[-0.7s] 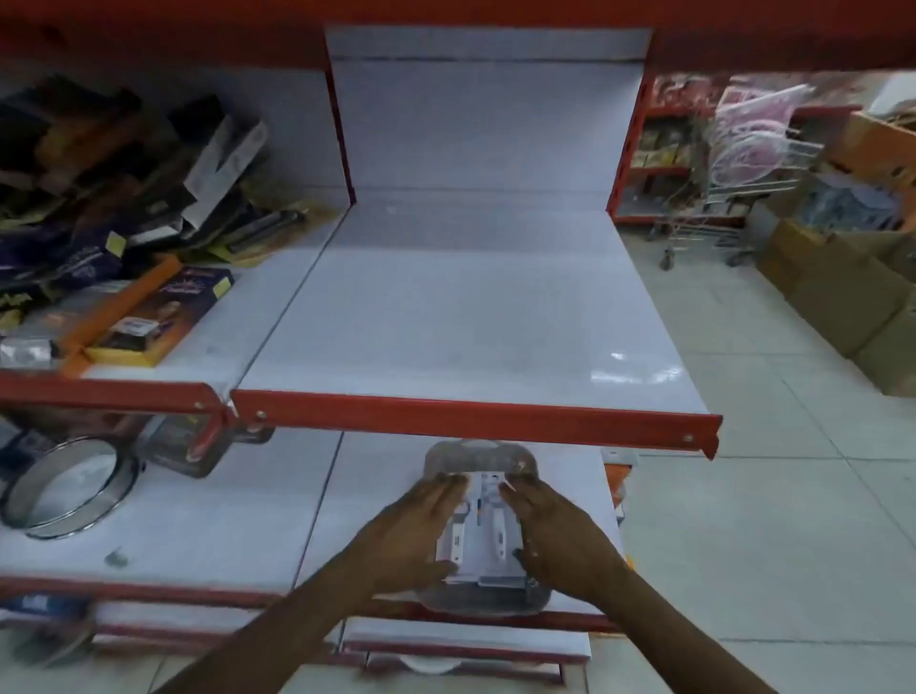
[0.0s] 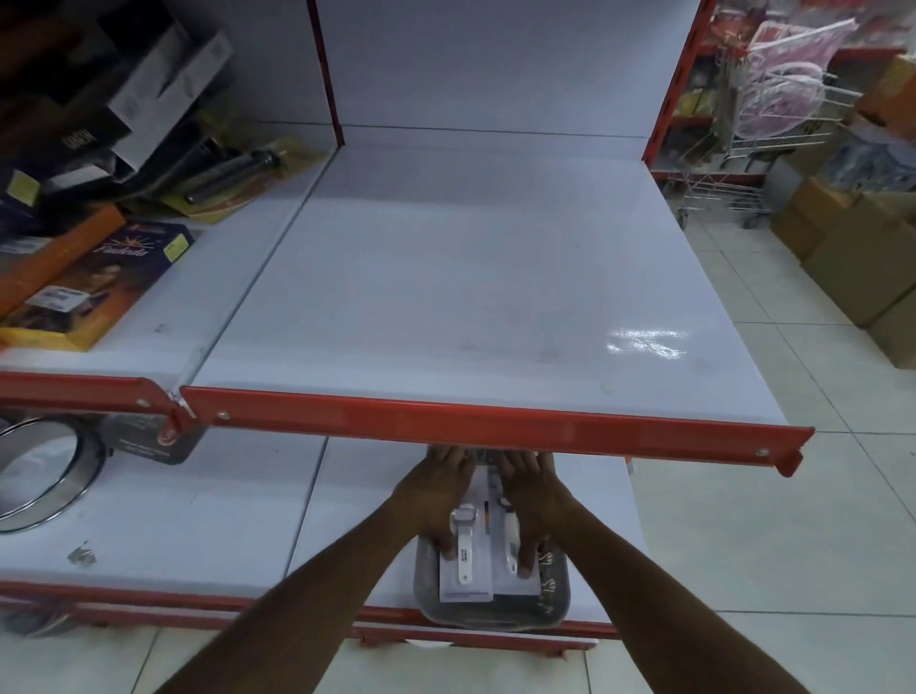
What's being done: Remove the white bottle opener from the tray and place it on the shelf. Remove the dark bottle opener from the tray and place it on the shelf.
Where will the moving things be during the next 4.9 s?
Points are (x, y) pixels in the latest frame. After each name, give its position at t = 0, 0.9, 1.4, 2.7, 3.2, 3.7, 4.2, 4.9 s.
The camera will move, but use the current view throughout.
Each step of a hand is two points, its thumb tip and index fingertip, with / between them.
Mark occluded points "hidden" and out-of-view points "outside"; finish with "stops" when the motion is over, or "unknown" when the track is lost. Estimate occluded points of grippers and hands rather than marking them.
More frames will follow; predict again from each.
white bottle opener in card pack: (465, 541) (409, 294) (420, 318) (430, 343) stops
white bottle opener in card pack: (511, 537) (555, 287) (513, 322) (507, 344) stops
dark bottle opener in card pack: hidden outside outside outside outside (471, 529) (471, 536) (615, 511)
dark bottle opener in card pack: hidden outside outside outside outside (510, 529) (512, 538) (709, 468)
left hand: (458, 546)/(482, 445) (370, 209)/(357, 172) (424, 327)/(422, 258) (432, 382)/(441, 296) (449, 471)/(451, 351) (481, 563)/(488, 468) (470, 545)/(472, 450) (496, 350)/(443, 285)
right hand: (507, 531)/(495, 438) (592, 194)/(580, 152) (510, 314)/(517, 262) (502, 373)/(497, 306) (586, 485)/(573, 412) (500, 567)/(497, 468) (500, 533)/(494, 450) (689, 332)/(710, 293)

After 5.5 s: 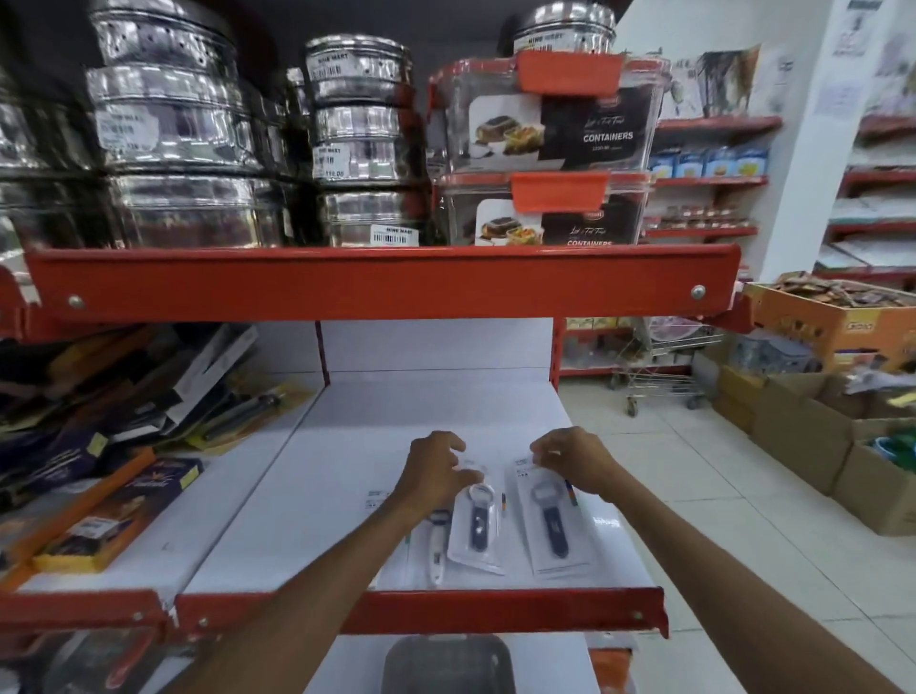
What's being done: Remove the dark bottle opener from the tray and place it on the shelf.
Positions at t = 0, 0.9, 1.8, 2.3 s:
dark bottle opener in card pack: (479, 519) (493, 540) stops
dark bottle opener in card pack: (551, 517) (554, 540) (558, 554) (558, 554)
left hand: (485, 479)/(463, 453) (498, 575)/(500, 503) (444, 582)/(451, 502) (441, 581)/(449, 501)
right hand: (537, 462)/(537, 456) (546, 565)/(539, 512) (482, 570)/(480, 518) (484, 573)/(480, 515)

